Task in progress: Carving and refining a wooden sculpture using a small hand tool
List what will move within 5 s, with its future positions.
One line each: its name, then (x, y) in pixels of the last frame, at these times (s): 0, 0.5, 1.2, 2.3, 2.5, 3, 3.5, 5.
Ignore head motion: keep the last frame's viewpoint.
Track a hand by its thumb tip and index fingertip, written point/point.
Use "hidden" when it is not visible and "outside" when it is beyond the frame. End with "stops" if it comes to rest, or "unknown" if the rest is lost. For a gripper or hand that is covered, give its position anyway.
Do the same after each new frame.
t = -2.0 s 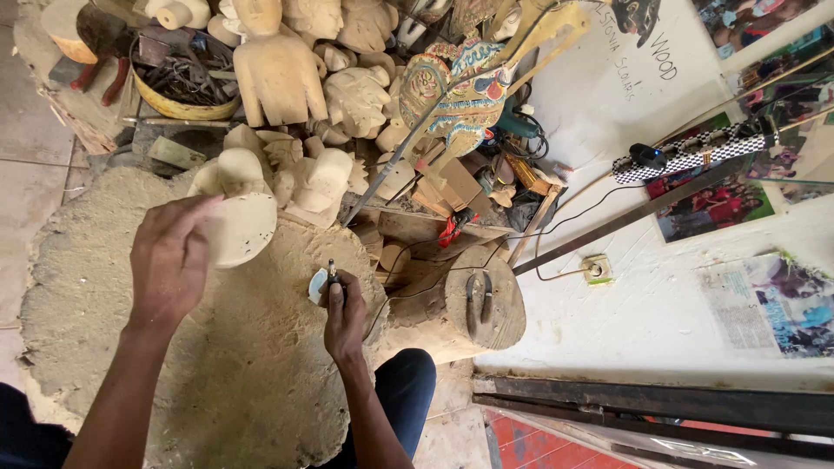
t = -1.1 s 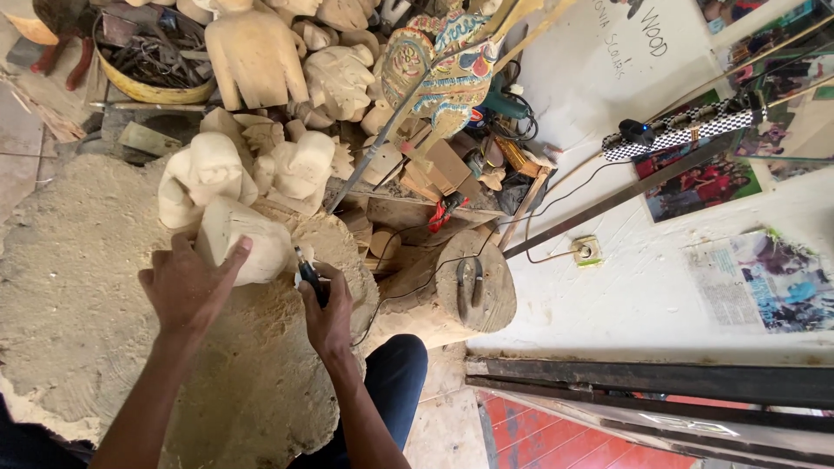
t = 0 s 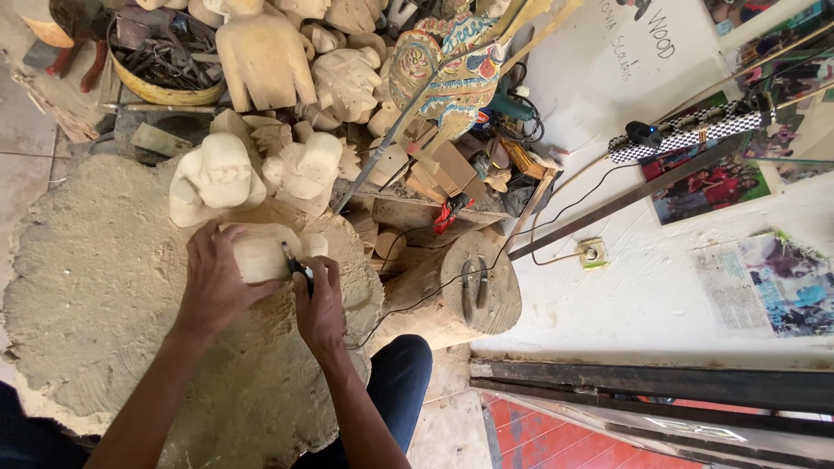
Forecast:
black corded pen-shaped tool: (300, 268) (304, 273) (307, 273) stops
left hand: (279, 287)/(241, 227) (279, 290)/(261, 219) (281, 271)/(268, 215) (280, 268)/(266, 215) (283, 267)/(268, 213) (269, 295)/(262, 220) (273, 282)/(254, 216) (272, 276)/(252, 215)
right hand: (302, 273)/(302, 261) (304, 276)/(302, 267) (311, 277)/(308, 268) (312, 275)/(310, 266) stops

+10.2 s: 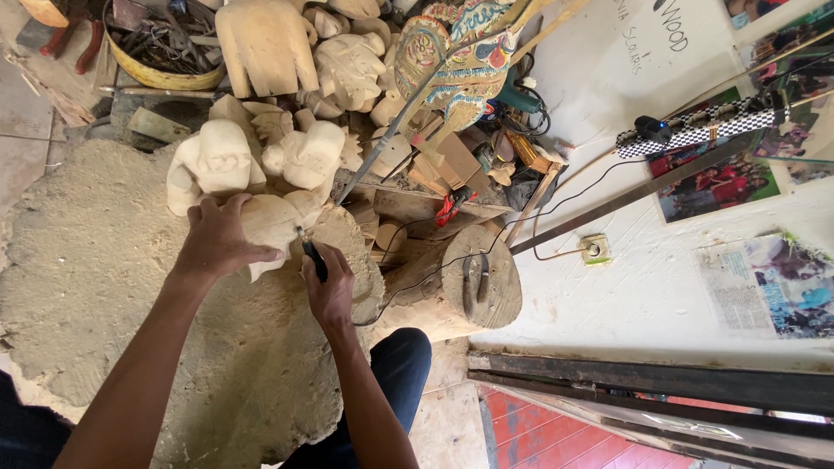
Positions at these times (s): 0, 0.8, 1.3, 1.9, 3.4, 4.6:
black corded pen-shaped tool: (314, 255) (315, 254) (311, 258) (313, 257) (332, 250) (317, 253)
left hand: (281, 257)/(246, 197) (281, 257)/(246, 197) (282, 258)/(246, 197) (282, 258)/(246, 197) (276, 265)/(243, 196) (294, 262)/(260, 215)
right hand: (304, 257)/(310, 245) (308, 256)/(312, 244) (301, 260)/(307, 248) (304, 259)/(309, 246) (326, 247)/(333, 234) (307, 253)/(314, 240)

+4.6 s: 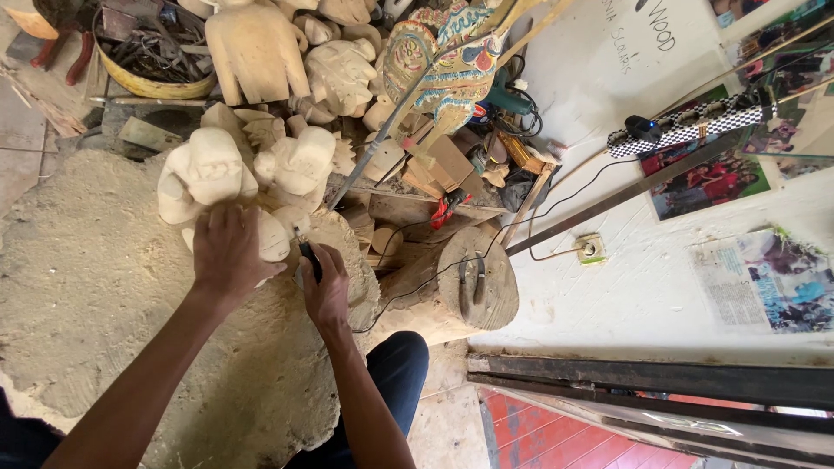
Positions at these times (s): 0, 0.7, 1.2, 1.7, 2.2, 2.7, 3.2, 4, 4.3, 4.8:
left hand: (287, 267)/(253, 220) (286, 269)/(266, 207) (279, 265)/(264, 208) (282, 271)/(266, 211) (264, 267)/(263, 207) (286, 276)/(281, 217) (291, 264)/(268, 222) (267, 270)/(280, 212) (275, 261)/(279, 214) (277, 261)/(279, 214)
right hand: (300, 258)/(307, 244) (310, 255)/(316, 242) (313, 254)/(319, 241) (315, 253)/(321, 240) (319, 252)/(326, 241) (319, 254)/(326, 241) stops

